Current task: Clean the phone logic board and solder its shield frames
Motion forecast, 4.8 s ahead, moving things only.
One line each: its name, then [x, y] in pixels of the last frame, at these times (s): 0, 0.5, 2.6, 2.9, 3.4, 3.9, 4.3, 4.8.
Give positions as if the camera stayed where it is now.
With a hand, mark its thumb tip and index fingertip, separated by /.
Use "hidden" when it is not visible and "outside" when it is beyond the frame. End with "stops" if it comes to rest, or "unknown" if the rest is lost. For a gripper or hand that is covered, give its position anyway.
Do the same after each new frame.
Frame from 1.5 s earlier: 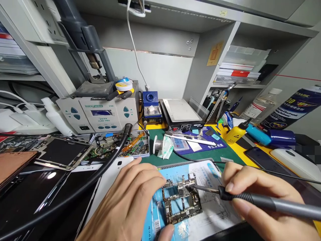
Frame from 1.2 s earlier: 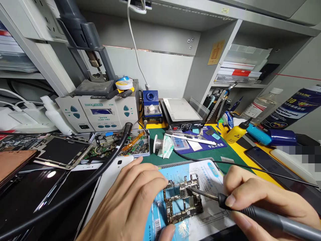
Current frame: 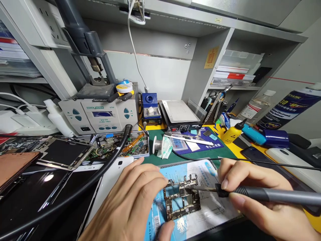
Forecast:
grey-handled soldering iron: [233, 191] [225, 175] hidden hidden hidden [215, 202] [219, 178] [217, 184]
phone logic board: [182, 197] [179, 195] [175, 197] [175, 197] [175, 197] [177, 197] stops
left hand: [159, 203]/[170, 187] [164, 204]/[166, 183] [160, 206]/[162, 182] [159, 208]/[161, 184] [159, 209]/[160, 186] [161, 208]/[164, 185] stops
right hand: [222, 188]/[229, 193] [221, 169]/[219, 179] unknown

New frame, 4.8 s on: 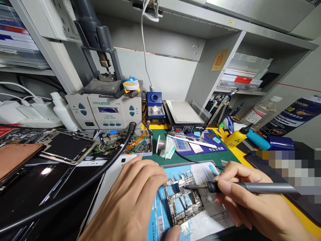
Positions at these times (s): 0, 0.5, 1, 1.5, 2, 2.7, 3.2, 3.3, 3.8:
grey-handled soldering iron: [224, 187] [225, 185] [225, 188] [226, 191] [226, 192] [230, 178] [232, 173] [232, 173] [230, 164]
left hand: [162, 210]/[170, 185] [165, 206]/[172, 185] [171, 208]/[171, 181] [164, 209]/[169, 187] [164, 208]/[169, 186] [162, 209]/[168, 184] [163, 208]/[169, 187] [162, 209]/[167, 190] [167, 206]/[170, 189]
right hand: [217, 178]/[223, 192] [217, 176]/[225, 192] [218, 182]/[221, 188] [218, 190]/[223, 193] [217, 186]/[223, 194] [224, 169]/[227, 180] [225, 162]/[235, 180] [225, 161]/[235, 180] [226, 161]/[222, 164]

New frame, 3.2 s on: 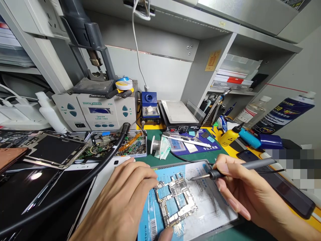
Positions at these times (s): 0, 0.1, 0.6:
grey-handled soldering iron: [224, 172] [224, 171] [222, 163]
right hand: [217, 161]/[227, 179] [217, 161]/[227, 178] [218, 160]/[214, 163]

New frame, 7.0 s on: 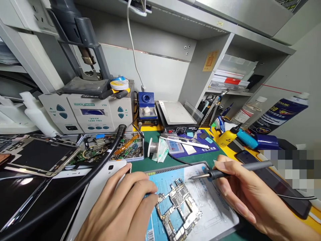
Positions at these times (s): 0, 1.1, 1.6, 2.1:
grey-handled soldering iron: [223, 172] [225, 180] [224, 191] [222, 192]
left hand: [147, 207]/[157, 205] [168, 228]/[159, 198] unknown
right hand: [215, 157]/[224, 178] [221, 181]/[220, 181] [219, 187]/[219, 189] [217, 190]/[218, 190]

